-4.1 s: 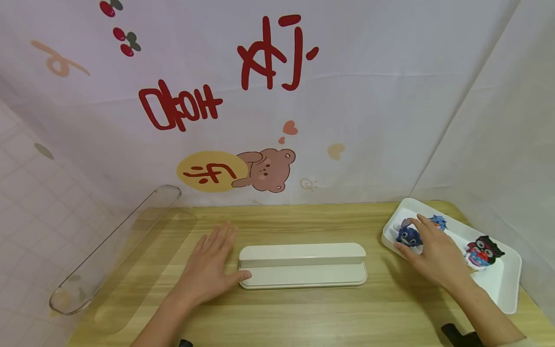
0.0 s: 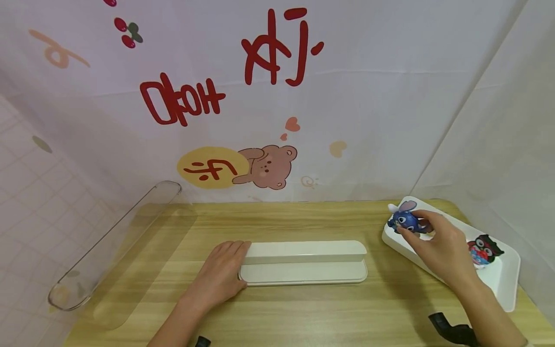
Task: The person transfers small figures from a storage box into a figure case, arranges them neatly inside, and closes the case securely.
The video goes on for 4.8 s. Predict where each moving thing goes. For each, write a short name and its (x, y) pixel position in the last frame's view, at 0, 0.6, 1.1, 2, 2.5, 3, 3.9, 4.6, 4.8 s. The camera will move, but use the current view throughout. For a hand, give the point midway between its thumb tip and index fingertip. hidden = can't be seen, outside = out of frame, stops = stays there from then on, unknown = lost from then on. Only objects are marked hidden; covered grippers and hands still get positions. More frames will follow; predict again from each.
blue Stitch figure with big ears: (405, 221) (383, 224) (362, 223) (327, 229) (305, 240) (287, 248) (269, 262) (265, 266) (264, 268)
right hand: (408, 225) (386, 227) (366, 227) (328, 234) (305, 245) (288, 252) (268, 267) (264, 272) (263, 272)

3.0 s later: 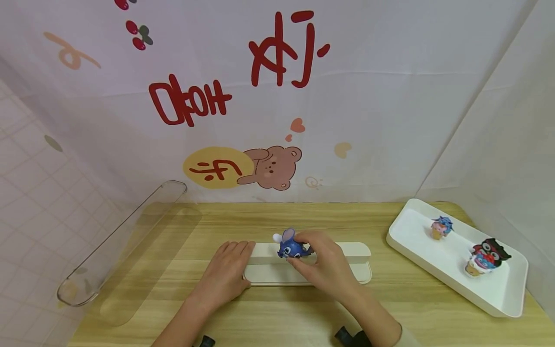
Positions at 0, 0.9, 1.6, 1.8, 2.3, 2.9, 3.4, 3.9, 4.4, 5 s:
blue Stitch figure with big ears: (291, 249) (273, 262) (269, 267) stops
right hand: (292, 253) (272, 267) (268, 272) (267, 273) (266, 272) (266, 272) (267, 272) (268, 270) (299, 247) (376, 231)

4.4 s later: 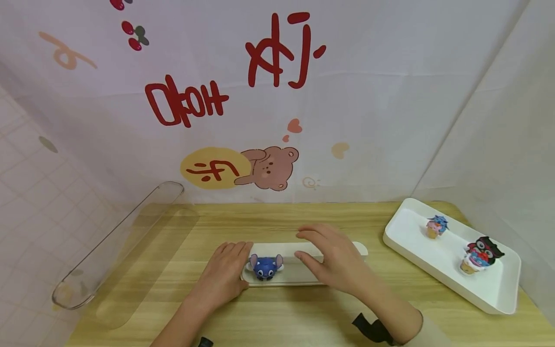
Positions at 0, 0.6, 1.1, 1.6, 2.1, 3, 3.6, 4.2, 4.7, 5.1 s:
white ice-cream figure with red cherries: (475, 260) (475, 260) (475, 260) (475, 260) (478, 258) (478, 258) (478, 259) (473, 248) (458, 241) (436, 236)
right hand: (296, 247) (373, 230) (429, 231) (471, 241) (478, 255) (478, 261) (482, 258) (478, 252) (465, 245) (442, 240)

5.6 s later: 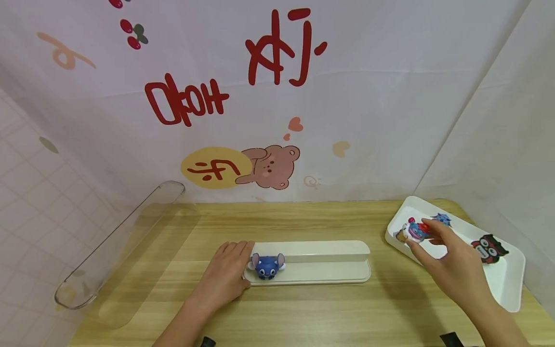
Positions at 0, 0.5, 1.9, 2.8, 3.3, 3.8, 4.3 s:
white ice-cream figure with red cherries: (414, 231) (390, 231) (332, 242) (309, 255) (303, 259) stops
right hand: (420, 236) (396, 235) (335, 244) (310, 259) (305, 262) (301, 262) (299, 265)

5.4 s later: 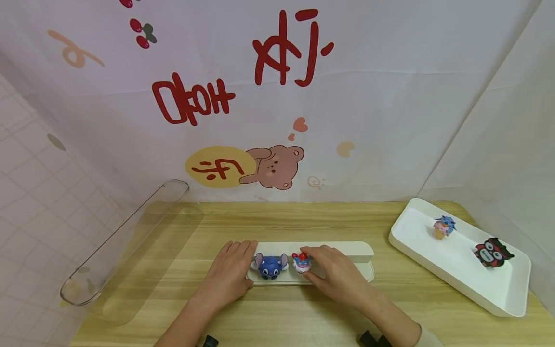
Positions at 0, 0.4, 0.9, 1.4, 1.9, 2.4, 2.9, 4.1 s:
right hand: (302, 265) (313, 259) (358, 232) (405, 215) (437, 211) (442, 219) (444, 225) (447, 223)

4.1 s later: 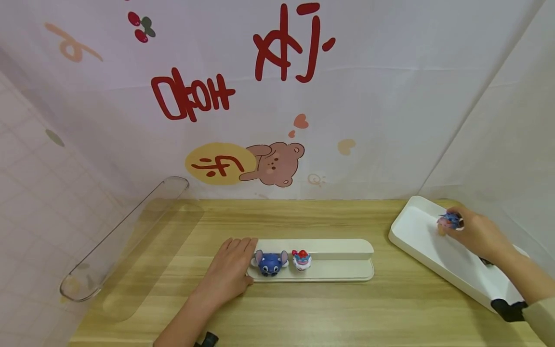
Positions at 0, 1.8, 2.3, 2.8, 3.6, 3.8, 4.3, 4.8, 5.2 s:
pink and blue ice-cream cone figure: (449, 222) (429, 221) (414, 224) (400, 229) (368, 239) (361, 243) (346, 250) (334, 256) (331, 259)
right hand: (448, 222) (434, 226) (419, 227) (402, 230) (371, 242) (364, 246) (347, 253) (333, 258) (330, 263)

